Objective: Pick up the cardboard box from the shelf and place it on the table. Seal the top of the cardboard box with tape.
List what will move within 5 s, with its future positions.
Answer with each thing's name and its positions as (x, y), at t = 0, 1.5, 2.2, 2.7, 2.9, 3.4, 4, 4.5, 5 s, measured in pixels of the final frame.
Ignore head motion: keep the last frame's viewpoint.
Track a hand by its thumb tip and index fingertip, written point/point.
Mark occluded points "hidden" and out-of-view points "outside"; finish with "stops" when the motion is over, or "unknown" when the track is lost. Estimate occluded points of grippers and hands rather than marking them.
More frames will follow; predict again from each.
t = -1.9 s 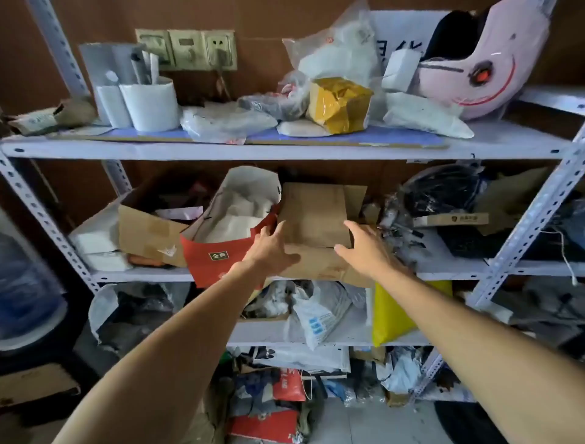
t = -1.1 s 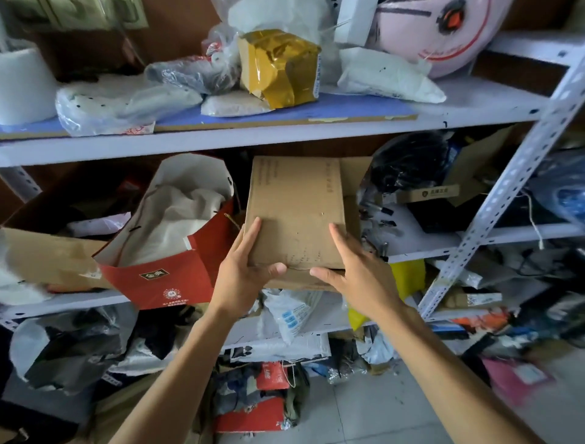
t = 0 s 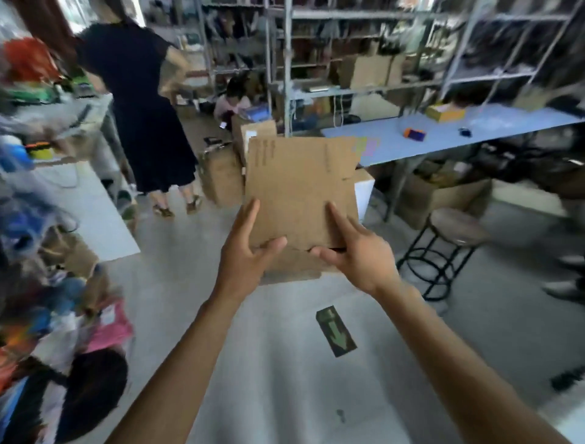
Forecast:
brown cardboard box: (300, 205) (413, 108) (406, 97) (395, 101) (397, 99) (389, 120) (396, 125) (395, 130) (395, 130)
orange and blue tape dispenser: (414, 135) (414, 135) (414, 135) (414, 135) (414, 135) (414, 135) (414, 135) (404, 131) (415, 116)
left hand: (284, 237)/(256, 198) (403, 120)/(396, 107) (402, 105)/(393, 98) (396, 106)/(386, 100) (401, 103)/(390, 97) (395, 124)/(384, 119) (409, 128)/(397, 124) (417, 128)/(404, 124) (410, 121)/(405, 122)
right hand: (312, 248)/(331, 199) (414, 122)/(426, 110) (411, 106)/(417, 96) (406, 107)/(404, 99) (409, 104)/(405, 96) (402, 123)/(398, 117) (409, 122)/(404, 122) (410, 127)/(409, 122) (422, 109)/(422, 103)

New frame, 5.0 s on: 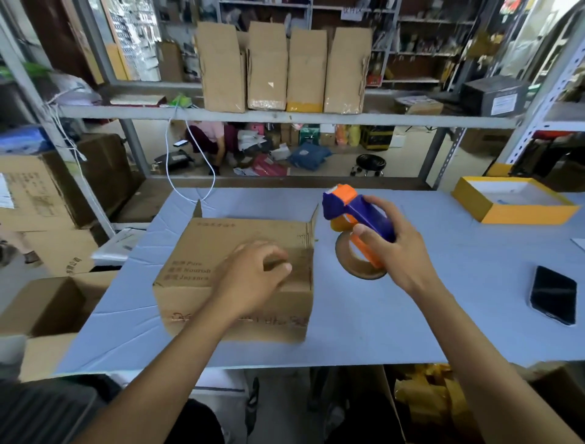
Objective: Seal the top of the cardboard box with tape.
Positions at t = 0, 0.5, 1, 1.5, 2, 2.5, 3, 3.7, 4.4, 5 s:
orange and blue tape dispenser: (358, 229) (344, 242) (341, 248) (336, 239) (359, 226) (358, 237) (354, 245) (368, 261) (350, 250) (333, 248)
left hand: (290, 261)/(288, 254) (300, 217)/(305, 228) (296, 240)/(302, 235) (287, 236)/(293, 230) (271, 222)/(271, 219) (278, 230)/(268, 225) (319, 215)/(306, 228) (314, 223)/(294, 232) (319, 234)/(298, 235) (318, 233)/(299, 235)
right hand: (359, 225)/(363, 198) (339, 266)/(342, 214) (341, 266)/(340, 218) (333, 247)/(332, 207) (353, 225)/(351, 197) (352, 236)/(351, 209) (347, 245)/(346, 217) (362, 253)/(359, 236) (325, 240)/(325, 231) (323, 252)/(318, 235)

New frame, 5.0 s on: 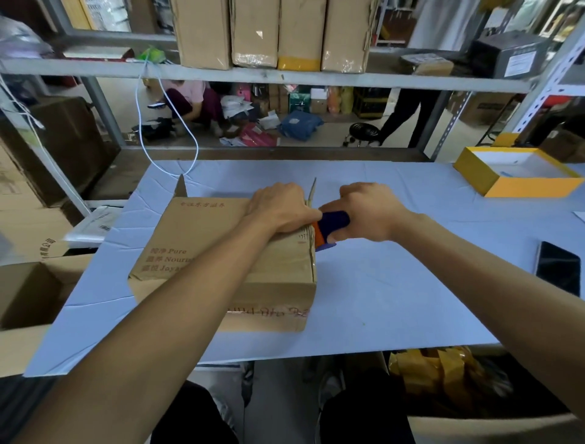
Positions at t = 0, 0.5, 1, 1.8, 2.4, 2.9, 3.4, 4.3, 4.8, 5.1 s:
orange and blue tape dispenser: (333, 227) (356, 226) (353, 243) (376, 241) (345, 225) (362, 225) (364, 240) (375, 251) (355, 246) (359, 246)
left hand: (318, 211)/(296, 214) (316, 211)/(294, 215) (321, 205)/(293, 216) (303, 218)/(301, 233) (289, 212)/(293, 225) (257, 216)/(251, 230) (267, 224)/(236, 222) (319, 216)/(316, 223) (325, 230)/(317, 222) (325, 229)/(317, 223)
right hand: (324, 234)/(317, 214) (360, 232)/(356, 209) (366, 257)/(352, 232) (372, 247)/(384, 207) (342, 224)/(346, 187) (359, 225)/(354, 194) (357, 236)/(353, 208) (375, 254)/(366, 223) (343, 249)/(335, 224) (342, 247)/(335, 226)

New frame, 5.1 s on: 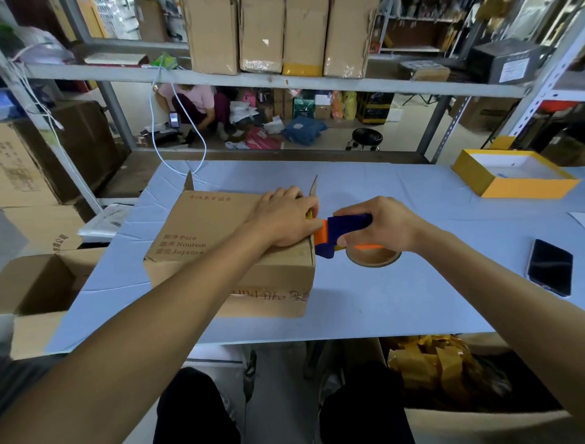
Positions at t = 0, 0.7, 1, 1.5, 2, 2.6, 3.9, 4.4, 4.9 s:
orange and blue tape dispenser: (355, 235) (355, 244) (356, 236) (374, 230) (358, 235) (352, 237) (372, 255) (355, 289) (368, 238)
left hand: (324, 220)/(317, 215) (322, 219)/(315, 215) (323, 219)/(317, 215) (318, 227)/(311, 241) (298, 210)/(304, 224) (254, 220)/(247, 230) (298, 234)/(321, 228) (303, 240)/(320, 250) (303, 238)/(319, 241)
right hand: (339, 235)/(333, 217) (340, 237)/(337, 222) (337, 237)/(332, 218) (363, 224)/(365, 202) (355, 237)/(352, 202) (349, 236)/(344, 201) (374, 254)/(359, 222) (351, 287)/(339, 263) (380, 250)/(379, 223)

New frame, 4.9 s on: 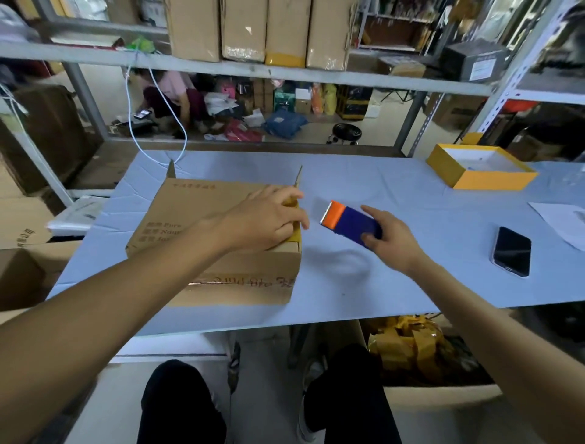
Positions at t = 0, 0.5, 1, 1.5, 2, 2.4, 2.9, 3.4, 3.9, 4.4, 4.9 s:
brown cardboard box: (218, 241) (225, 241) (218, 237) (217, 241) (220, 242) (224, 242) (216, 240) (229, 242) stops
orange and blue tape dispenser: (352, 224) (350, 258) stops
left hand: (290, 223)/(305, 227) (292, 256)/(292, 224) (189, 240)/(203, 222) (194, 249)/(202, 221) (199, 260)/(204, 221) (217, 257)/(207, 219) (210, 238)/(212, 229) (228, 237)/(231, 231) (253, 244)/(242, 208) (238, 229)/(243, 218) (244, 232)/(245, 225)
right hand: (362, 236)/(361, 211) (323, 204)/(303, 190) (201, 246)/(211, 225) (198, 256)/(215, 217) (201, 260)/(213, 217) (228, 256)/(226, 226) (221, 237)/(222, 233) (242, 240)/(243, 231) (253, 238)/(246, 207) (252, 235)/(251, 216) (256, 233)/(252, 217)

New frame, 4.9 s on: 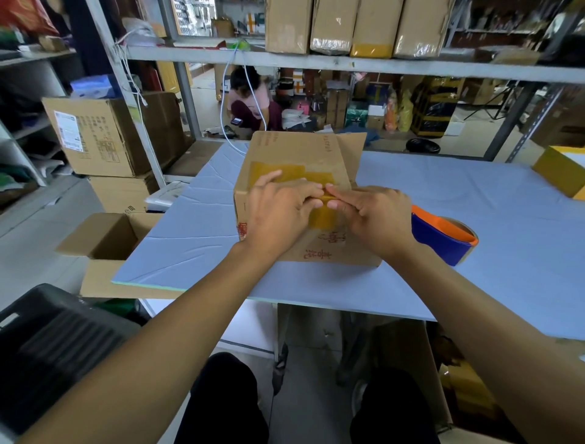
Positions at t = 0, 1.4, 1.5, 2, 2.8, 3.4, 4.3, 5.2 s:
brown cardboard box: (303, 199) (306, 193) (295, 195) (277, 196) (281, 200) (305, 182) (293, 189) (283, 225)
orange and blue tape dispenser: (443, 235) (443, 235) (443, 235) (443, 235) (443, 235) (443, 235) (443, 235) (422, 221)
left hand: (318, 197)/(319, 191) (285, 209)/(274, 166) (283, 197)/(276, 175) (265, 164)/(247, 179) (210, 161)/(224, 158) (256, 142)/(255, 140) (386, 212)/(367, 101) (367, 170)/(340, 182)
right hand: (331, 197)/(327, 185) (335, 205)/(338, 172) (357, 196)/(360, 167) (321, 185)/(342, 164) (334, 186)/(343, 169) (327, 181)/(359, 178) (373, 136)/(373, 161) (427, 234)/(435, 218)

